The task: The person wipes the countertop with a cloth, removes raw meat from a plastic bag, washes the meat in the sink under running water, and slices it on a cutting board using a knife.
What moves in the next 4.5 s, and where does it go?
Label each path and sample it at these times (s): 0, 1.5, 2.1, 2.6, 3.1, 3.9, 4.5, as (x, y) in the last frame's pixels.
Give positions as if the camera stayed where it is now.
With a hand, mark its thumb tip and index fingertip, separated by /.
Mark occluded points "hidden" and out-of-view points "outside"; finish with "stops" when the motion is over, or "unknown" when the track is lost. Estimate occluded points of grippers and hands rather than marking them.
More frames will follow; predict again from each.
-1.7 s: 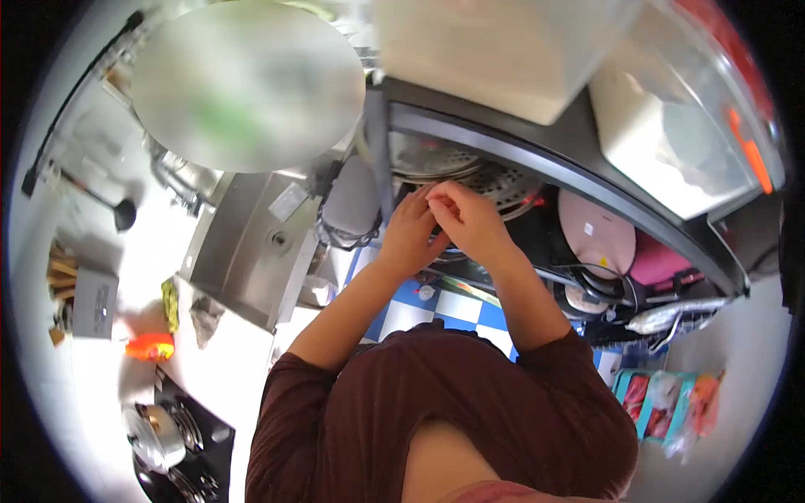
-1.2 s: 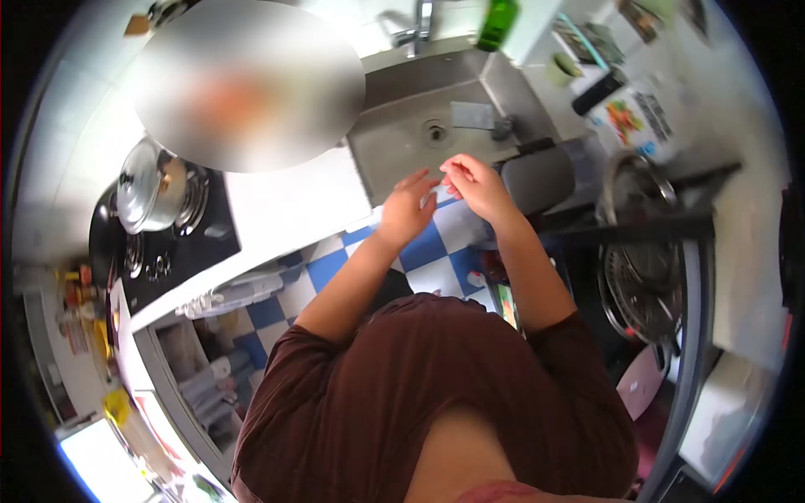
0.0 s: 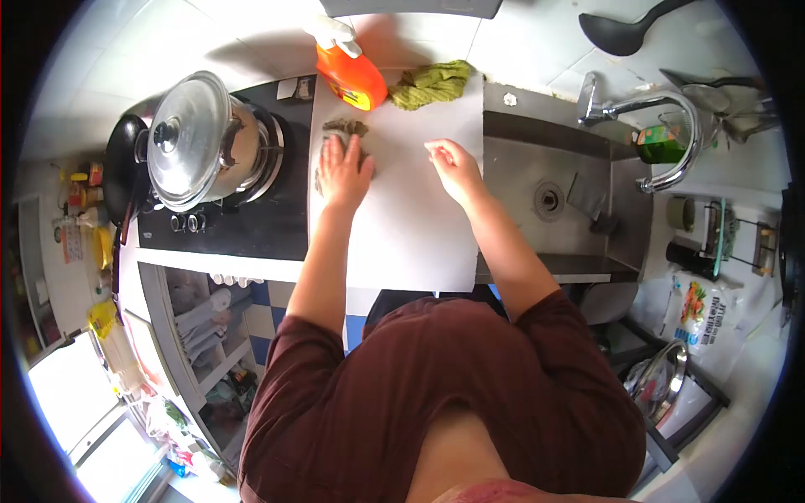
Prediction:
grey cleaning cloth: (341, 138) (326, 122) (252, 238) (390, 264) (460, 225) (553, 261) (453, 171)
left hand: (371, 161)/(355, 136) (354, 145)/(342, 121) (276, 230)/(255, 220) (373, 277)/(363, 253) (393, 269)/(392, 254) (447, 232)/(451, 218) (425, 248)/(426, 231)
right hand: (433, 151)/(429, 145) (452, 152)/(450, 134) (418, 204)/(413, 191) (374, 251)/(361, 240) (446, 208)/(440, 210) (561, 274)/(555, 275) (511, 194)/(500, 177)

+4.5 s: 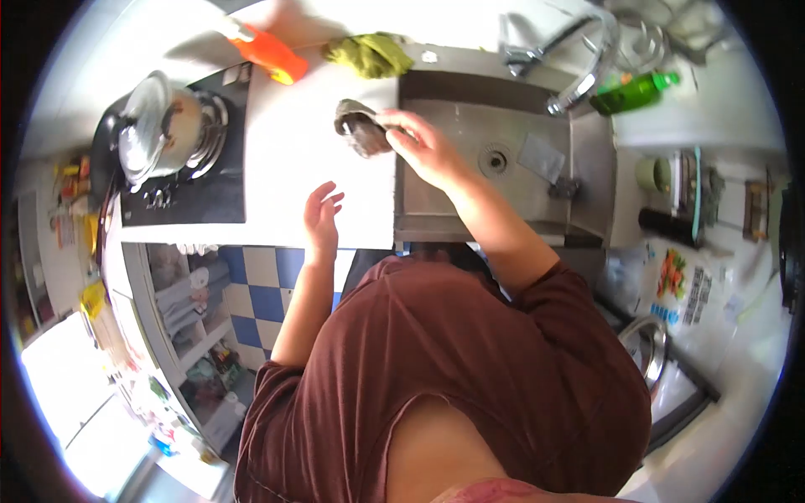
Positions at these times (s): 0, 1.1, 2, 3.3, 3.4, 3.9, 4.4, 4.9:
grey cleaning cloth: (362, 128) (341, 121) (341, 121) hidden hidden hidden hidden hidden
left hand: (328, 200)/(330, 184) (279, 384)/(273, 375) (248, 414)/(245, 408) (173, 397)/(174, 395) (174, 395)/(176, 394) (154, 390)/(158, 391) (153, 398)/(153, 397) (158, 409)/(159, 408)
right hand: (390, 134)/(381, 120) (276, 364)/(273, 356) (219, 390)/(219, 385) (155, 373)/(158, 371) (153, 372)/(156, 370) (135, 367)/(138, 363) (135, 374)/(137, 371) (139, 385)/(142, 382)

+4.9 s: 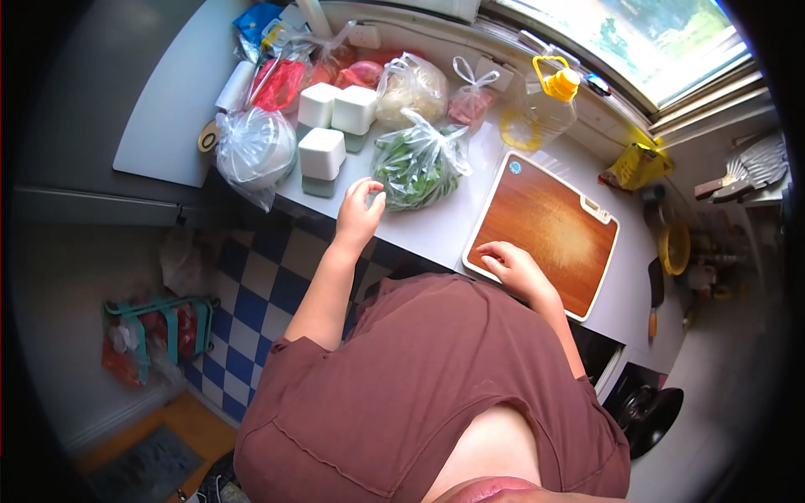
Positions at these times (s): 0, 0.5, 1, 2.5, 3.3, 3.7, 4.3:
small clear plastic bag: (472, 97) (472, 97) (472, 97) (472, 97) (464, 102) (470, 95) (473, 185)
piece of raw pork: (470, 107) (470, 107) (470, 107) (470, 107) (470, 107) (470, 102) (480, 192)
left hand: (382, 197)/(379, 189) (393, 189)/(391, 183) (391, 204)/(389, 197) (472, 223)/(474, 213) (413, 227)/(414, 219) (416, 216)/(418, 207) (456, 207)/(457, 188)
right hand: (486, 259)/(482, 252) (485, 255)/(482, 248) (475, 219)/(473, 212) (549, 204)/(544, 196) (472, 74)/(471, 77) (498, 62)/(488, 64) (496, 151)/(487, 152)

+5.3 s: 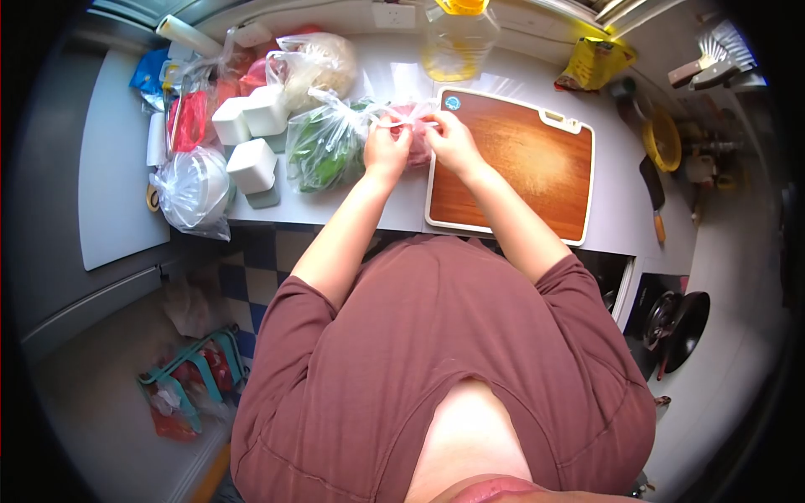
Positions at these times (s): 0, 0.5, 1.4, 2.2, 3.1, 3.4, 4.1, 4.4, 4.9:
left hand: (410, 128)/(402, 123) (396, 142)/(393, 142) (399, 138)/(393, 138) (396, 149)/(393, 146) (395, 130)/(392, 123) (397, 134)/(387, 116) (359, 84)/(354, 97) (389, 139)/(373, 122) (368, 168)/(356, 135)
right hand: (428, 129)/(422, 118) (408, 136)/(414, 131) (416, 131)/(422, 126) (449, 114)/(446, 110) (413, 146)/(422, 142) (410, 154)/(416, 134) (436, 187)/(423, 184) (400, 160)/(400, 142) (425, 151)/(431, 113)

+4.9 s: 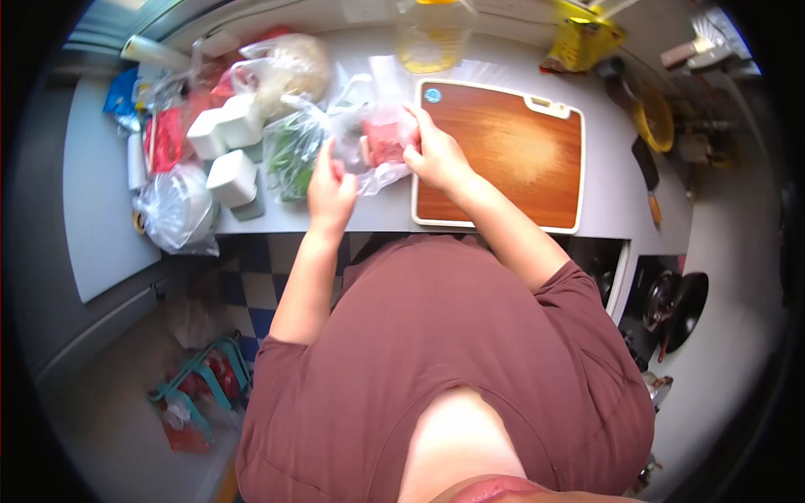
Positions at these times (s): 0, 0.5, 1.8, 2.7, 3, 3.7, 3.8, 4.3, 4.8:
small clear plastic bag: (380, 141) (389, 146) (403, 134) (428, 124) (441, 145) (362, 76) (371, 75) stops
piece of raw pork: (385, 140) (385, 140) (402, 152) (447, 131) (480, 150) (578, 188) (569, 191) (593, 341) (529, 491)
left hand: (348, 174)/(333, 141) (354, 168)/(342, 172) (372, 166)/(377, 161) (401, 122)/(423, 111) (454, 145)/(452, 129) (338, 55)/(324, 55) (345, 56)/(301, 49) (510, 199)/(515, 181) (540, 421)/(547, 410)
right hand: (406, 152)/(409, 110) (430, 139)/(427, 121) (404, 155)/(416, 128) (437, 106)/(428, 108) (456, 135)/(441, 123) (546, 170)/(518, 151) (545, 171)/(525, 150) (570, 290)/(569, 252) (532, 448)/(543, 426)

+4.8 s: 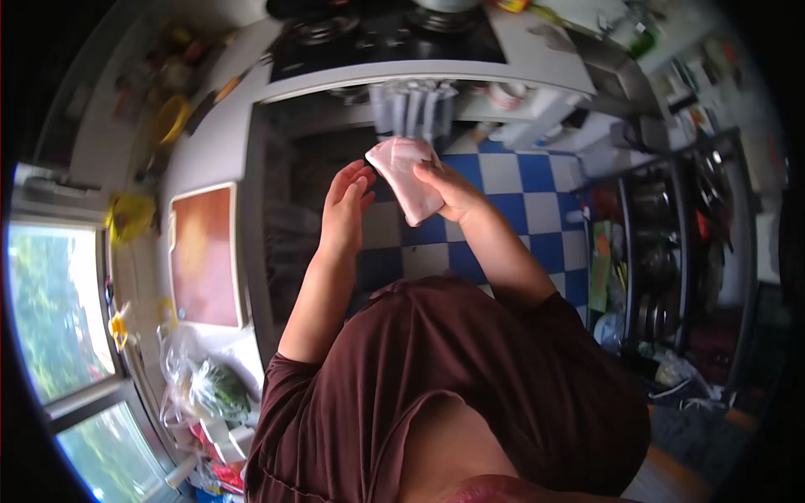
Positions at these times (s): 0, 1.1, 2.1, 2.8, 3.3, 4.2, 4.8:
piece of raw pork: (406, 177) (638, 100) (608, 67) stops
left hand: (361, 177)/(362, 162) (623, 71)/(620, 66) (608, 55)/(596, 57) (594, 55)/(590, 59) (601, 61)/(594, 58) (593, 59)/(591, 62) (594, 54)/(599, 63)
right hand: (418, 166)/(402, 150) (649, 99)/(640, 98) (611, 59)/(605, 60) (603, 53)/(602, 53) (604, 56)/(600, 61) (603, 58)/(597, 57) (608, 51)/(603, 50)

